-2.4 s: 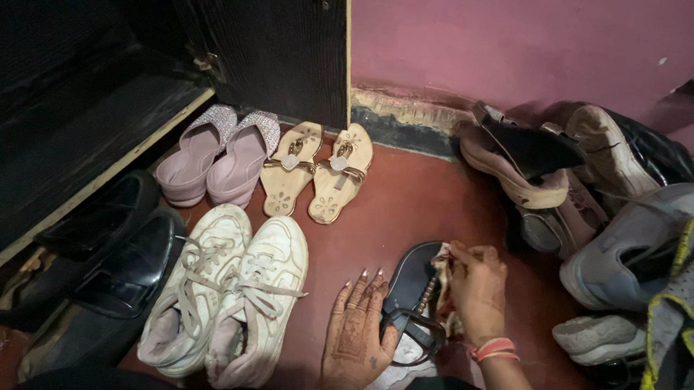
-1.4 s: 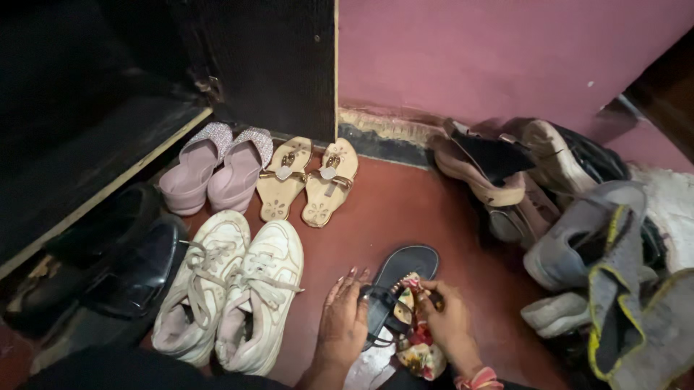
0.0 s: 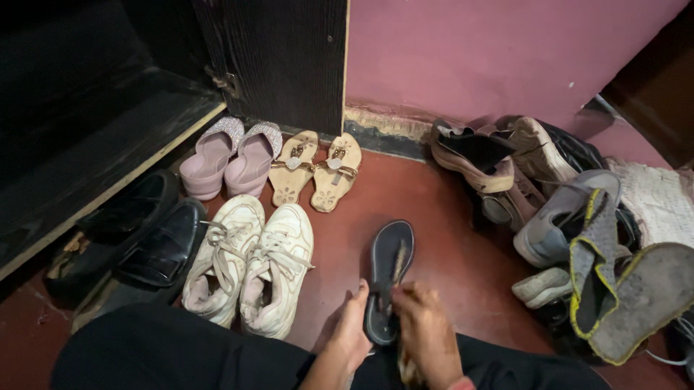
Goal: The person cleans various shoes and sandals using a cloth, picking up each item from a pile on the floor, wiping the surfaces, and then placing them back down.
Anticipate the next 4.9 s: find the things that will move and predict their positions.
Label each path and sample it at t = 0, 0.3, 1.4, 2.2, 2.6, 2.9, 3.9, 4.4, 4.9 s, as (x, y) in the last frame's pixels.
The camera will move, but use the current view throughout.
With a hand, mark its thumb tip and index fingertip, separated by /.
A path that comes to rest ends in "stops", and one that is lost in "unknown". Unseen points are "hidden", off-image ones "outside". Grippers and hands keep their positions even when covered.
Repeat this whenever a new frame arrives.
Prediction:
black thong sandal with beaded strap: (387, 282) (381, 278) (395, 281) (397, 281) (394, 279) (397, 263) (382, 216) (382, 224) (366, 213)
colorful floral cloth: (406, 352) (371, 322) (418, 340) (408, 337) (414, 333) (414, 327) (378, 296) (374, 298) (374, 285)
left hand: (362, 285)/(384, 290) (356, 285)/(375, 289) (365, 284)/(395, 293) (367, 283)/(399, 294) (373, 274)/(400, 288) (374, 264)/(399, 272) (355, 226)/(388, 241) (355, 225)/(394, 238) (339, 210)/(366, 216)
right hand: (400, 313)/(387, 299) (389, 329)/(381, 315) (408, 313)/(421, 291) (399, 327)/(406, 310) (406, 314)/(414, 297) (415, 311)/(415, 294) (386, 273)/(386, 250) (382, 270)/(384, 249) (368, 247)/(365, 230)

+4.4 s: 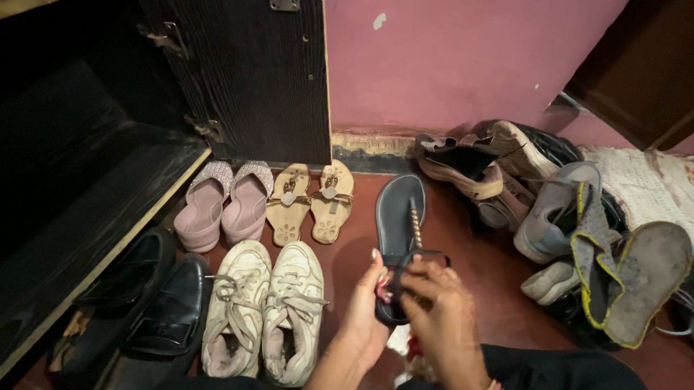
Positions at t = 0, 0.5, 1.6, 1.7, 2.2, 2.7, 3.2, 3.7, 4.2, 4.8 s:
black thong sandal with beaded strap: (399, 247) (381, 239) (371, 242) (372, 246) (371, 258) (366, 231) (415, 233) (403, 243) (412, 261) (415, 270)
colorful floral cloth: (406, 323) (407, 311) (409, 315) (403, 320) (437, 291) (381, 262) (387, 252) (386, 251) (429, 254) (444, 245)
left hand: (374, 253)/(413, 259) (354, 241)/(383, 242) (351, 238)/(376, 243) (352, 240)/(380, 246) (363, 248)/(372, 248) (377, 267)/(368, 238) (400, 285)/(394, 254) (398, 285)/(385, 255) (398, 292)/(404, 255) (417, 292)/(417, 254)
right hand: (407, 293)/(405, 272) (394, 274)/(388, 257) (400, 274)/(392, 258) (394, 283)/(385, 267) (440, 266)/(435, 242) (396, 279)/(377, 247) (407, 270)/(388, 237) (404, 267)/(381, 240) (441, 236)/(419, 208) (459, 225)/(449, 195)

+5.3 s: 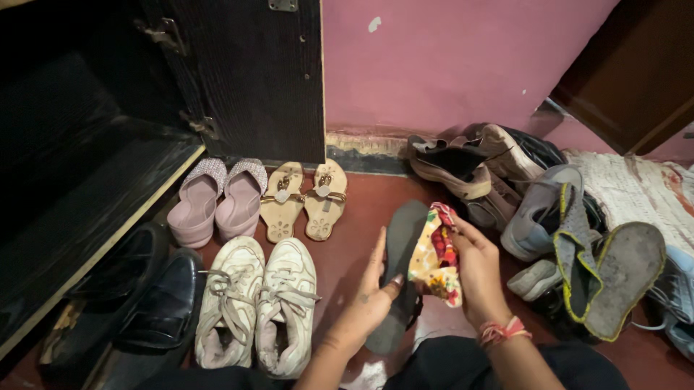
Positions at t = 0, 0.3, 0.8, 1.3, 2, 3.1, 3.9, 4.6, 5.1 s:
black thong sandal with beaded strap: (397, 276) (387, 270) (376, 261) (397, 282) (395, 288) (393, 290) (396, 291) (389, 287) (388, 284)
colorful floral cloth: (438, 256) (423, 268) (396, 306) (385, 269) (410, 261) (381, 258) (427, 252) (419, 266) (418, 288)
left hand: (404, 278)/(384, 224) (382, 252)/(363, 234) (357, 241)/(401, 253) (374, 251)/(409, 261) (370, 247)/(409, 250) (370, 256)/(401, 277) (369, 246)/(377, 250) (359, 241)/(393, 258) (353, 242)/(402, 250)
right hand: (456, 233)/(444, 216) (437, 245)/(425, 225) (398, 277)/(386, 263) (388, 259)/(388, 226) (429, 226)/(437, 213) (388, 261)/(385, 237) (435, 231)/(433, 208) (426, 232)/(424, 209) (413, 257)/(406, 237)

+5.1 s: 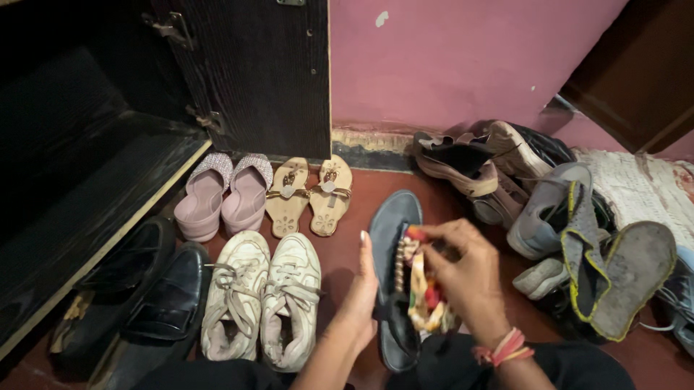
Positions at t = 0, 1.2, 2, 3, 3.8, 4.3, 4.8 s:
black thong sandal with beaded strap: (396, 280) (398, 281) (406, 290) (399, 300) (341, 242) (364, 231) (335, 231)
colorful floral cloth: (426, 284) (443, 292) (448, 264) (417, 262) (413, 266) (395, 284) (410, 301)
left hand: (361, 237)/(410, 246) (362, 237)/(408, 258) (377, 238)/(397, 260) (378, 240)/(423, 252) (289, 231)/(335, 209) (341, 230)/(394, 228) (301, 225)/(349, 211)
right hand: (421, 253)/(415, 233) (433, 263)/(433, 247) (453, 230)/(457, 215) (415, 235)/(418, 218) (426, 237)/(431, 219) (392, 248)/(394, 227) (400, 272)/(391, 250)

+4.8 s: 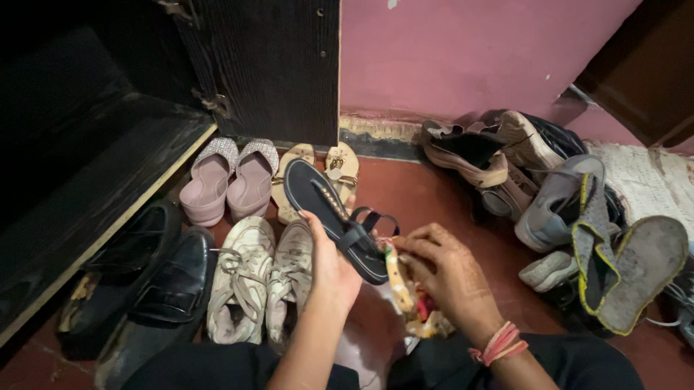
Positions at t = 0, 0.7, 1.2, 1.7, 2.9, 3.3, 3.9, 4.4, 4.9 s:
black thong sandal with beaded strap: (336, 221) (339, 219) (345, 223) (347, 221) (358, 230) (353, 229) (357, 227) (358, 230) (364, 227)
colorful floral cloth: (412, 292) (402, 288) (412, 292) (401, 310) (413, 298) (407, 318) (409, 305) (418, 314) (408, 324)
left hand: (302, 214)/(351, 201) (311, 212)/(363, 194) (313, 216)/(365, 197) (321, 220)/(368, 203) (328, 224)/(380, 209) (321, 225)/(374, 209) (329, 213)/(387, 198) (332, 223)/(386, 212) (341, 224)/(390, 219)
right hand: (402, 263)/(394, 241) (400, 260)/(388, 240) (403, 264)/(395, 246) (395, 278)/(388, 255) (405, 267)/(397, 250) (395, 290)/(386, 270) (399, 280)/(392, 257) (402, 291)/(389, 270) (396, 294)/(390, 274)

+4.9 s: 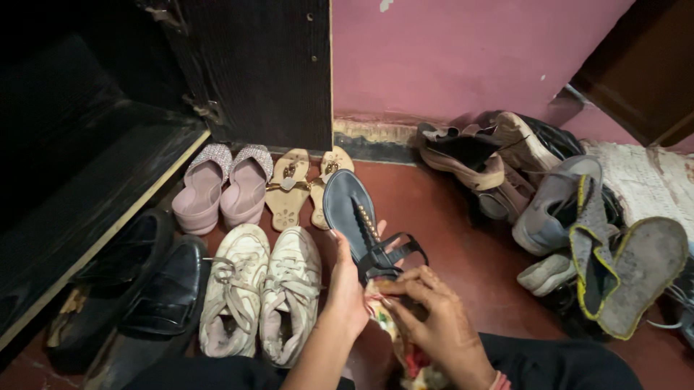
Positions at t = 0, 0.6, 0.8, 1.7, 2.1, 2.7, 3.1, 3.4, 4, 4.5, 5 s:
black thong sandal with beaded strap: (358, 233) (364, 259) (354, 265) (356, 275) (351, 251) stops
colorful floral cloth: (401, 336) (398, 334) (381, 334) (477, 289) (530, 277) (584, 280) (568, 281) (581, 264) (514, 234) (505, 240) (511, 243)
gray dotted slipper with yellow trim: (592, 247) (592, 247) (592, 247) (592, 247) (592, 247) (629, 214) (617, 215) (627, 216) (641, 235) stops
gray slipper with yellow trim and worn sole: (643, 277) (643, 277) (643, 277) (643, 277) (643, 277) (643, 277) (643, 277) (673, 280) (678, 268) stops
left hand: (334, 233)/(383, 225) (354, 261)/(355, 260) (354, 270)/(346, 263) (370, 271)/(359, 251) (441, 266)/(432, 241) (595, 249)/(571, 225) (575, 250)/(563, 223) (570, 237)/(567, 224) (504, 167)/(486, 142) (510, 168)/(501, 115) (492, 157)/(491, 145)
right hand: (389, 305)/(382, 284) (390, 312)/(403, 282) (376, 315)/(393, 288) (483, 263)/(484, 248) (553, 255)/(565, 240) (612, 267)/(629, 258) (577, 269)/(596, 255) (590, 253)/(616, 228) (530, 225)/(550, 197) (517, 235)/(537, 201) (521, 234)/(538, 204)

